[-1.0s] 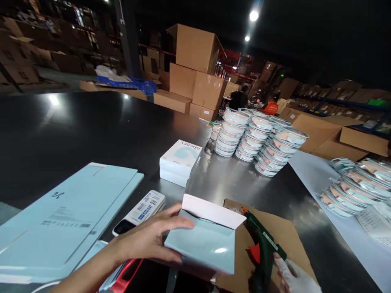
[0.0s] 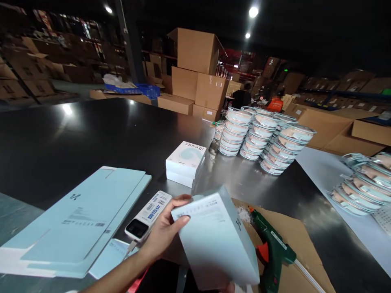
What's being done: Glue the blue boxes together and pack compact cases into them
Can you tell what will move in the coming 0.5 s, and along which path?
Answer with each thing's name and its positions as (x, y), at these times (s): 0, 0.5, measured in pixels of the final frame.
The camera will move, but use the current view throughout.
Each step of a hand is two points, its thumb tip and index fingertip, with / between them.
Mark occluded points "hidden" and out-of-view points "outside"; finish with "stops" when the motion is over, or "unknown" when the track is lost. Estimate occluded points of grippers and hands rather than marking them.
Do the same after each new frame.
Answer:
light blue carton: (217, 243) (213, 175)
left hand: (185, 210)/(186, 200) (184, 169)/(181, 157)

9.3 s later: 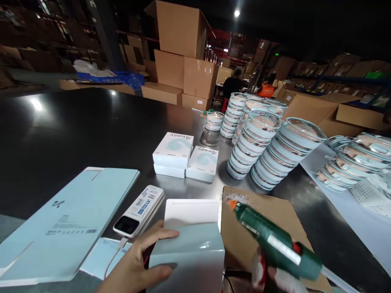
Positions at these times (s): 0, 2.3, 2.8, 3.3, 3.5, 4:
light blue carton: (189, 244) hidden (202, 221) (200, 222) (204, 223) (205, 221)
round compact case: (264, 124) (269, 121) (277, 180) (193, 216) (204, 204) (208, 211)

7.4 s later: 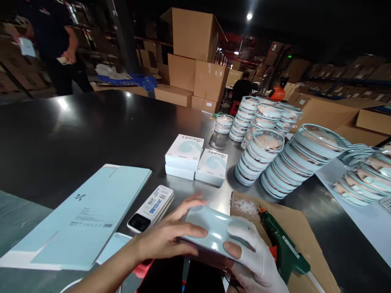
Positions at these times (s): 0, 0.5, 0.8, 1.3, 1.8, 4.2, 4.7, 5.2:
green hot glue gun: (282, 244) (282, 244) (282, 244) (282, 244) (282, 244) hidden (262, 268) (278, 245)
light blue carton: (215, 232) (229, 172) (189, 138) stops
light blue carton: (89, 213) (89, 213) (97, 212) (114, 201) (192, 219) (207, 248) (202, 257) (209, 264)
left hand: (197, 246)/(205, 237) (158, 184)/(157, 167) (98, 184)/(87, 183) (70, 180)/(64, 179) (188, 257)/(188, 184) (196, 274)/(204, 244) (186, 269)/(192, 238) (178, 284)/(192, 249)
right hand: (234, 256)/(230, 243) (216, 193)/(220, 184) (192, 154)/(190, 137) (196, 202)/(198, 195) (230, 230)/(218, 217) unknown

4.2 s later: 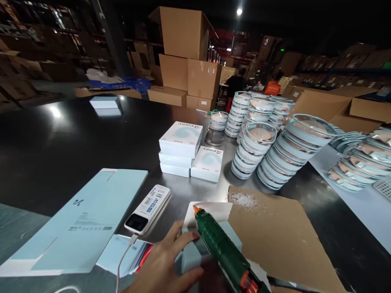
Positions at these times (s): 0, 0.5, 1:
green hot glue gun: hidden (259, 255) (274, 232)
light blue carton: (205, 240) (201, 249) (208, 255)
left hand: (194, 265)/(201, 236) (185, 260)/(189, 231) (178, 276)/(190, 242)

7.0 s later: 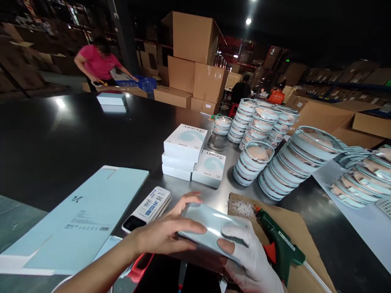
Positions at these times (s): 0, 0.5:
light blue carton: (211, 232) (235, 218)
left hand: (194, 245)/(205, 236) (183, 196)/(186, 177)
right hand: (228, 252)/(218, 241) (236, 233)/(241, 214)

